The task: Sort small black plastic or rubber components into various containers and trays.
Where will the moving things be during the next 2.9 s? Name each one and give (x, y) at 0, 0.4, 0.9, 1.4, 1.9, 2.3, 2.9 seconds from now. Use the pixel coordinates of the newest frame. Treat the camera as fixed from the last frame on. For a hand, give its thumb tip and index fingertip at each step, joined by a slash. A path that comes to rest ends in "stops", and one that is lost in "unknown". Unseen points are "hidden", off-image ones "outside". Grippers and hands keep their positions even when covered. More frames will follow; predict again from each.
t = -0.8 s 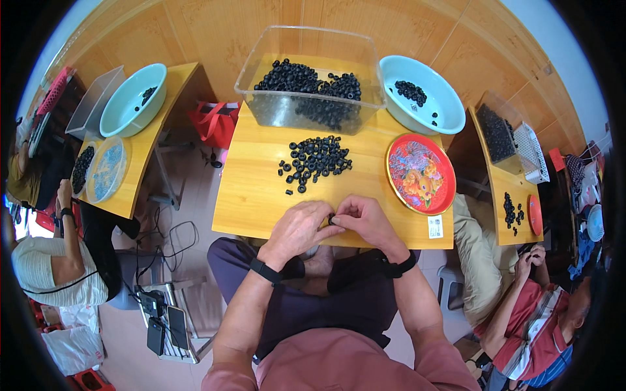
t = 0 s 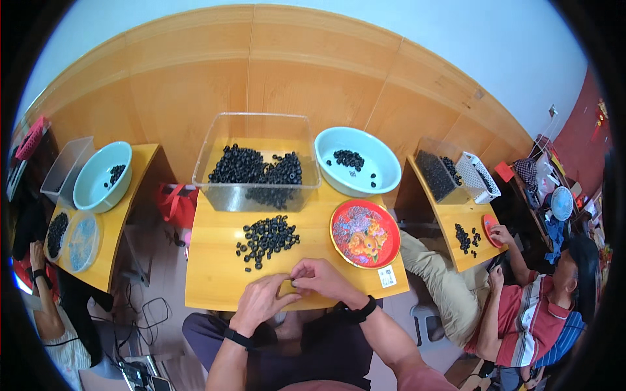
small black ring component: (292, 282) (370, 177) hidden hidden hidden hidden hidden
small black ring component: hidden hidden hidden (283, 242) (279, 255) (277, 268) (276, 278)
left hand: (296, 293)/(287, 281) (291, 286)/(281, 287) (288, 284)/(283, 283) (289, 284)/(282, 284) (282, 278)/(278, 274) (278, 277)/(274, 262) (278, 283)/(275, 275)
right hand: (295, 282)/(294, 279) (361, 180)/(364, 163) (295, 246)/(291, 240) (286, 248)/(285, 242) (282, 257)/(282, 251) (281, 270)/(279, 265) (278, 276)/(281, 273)

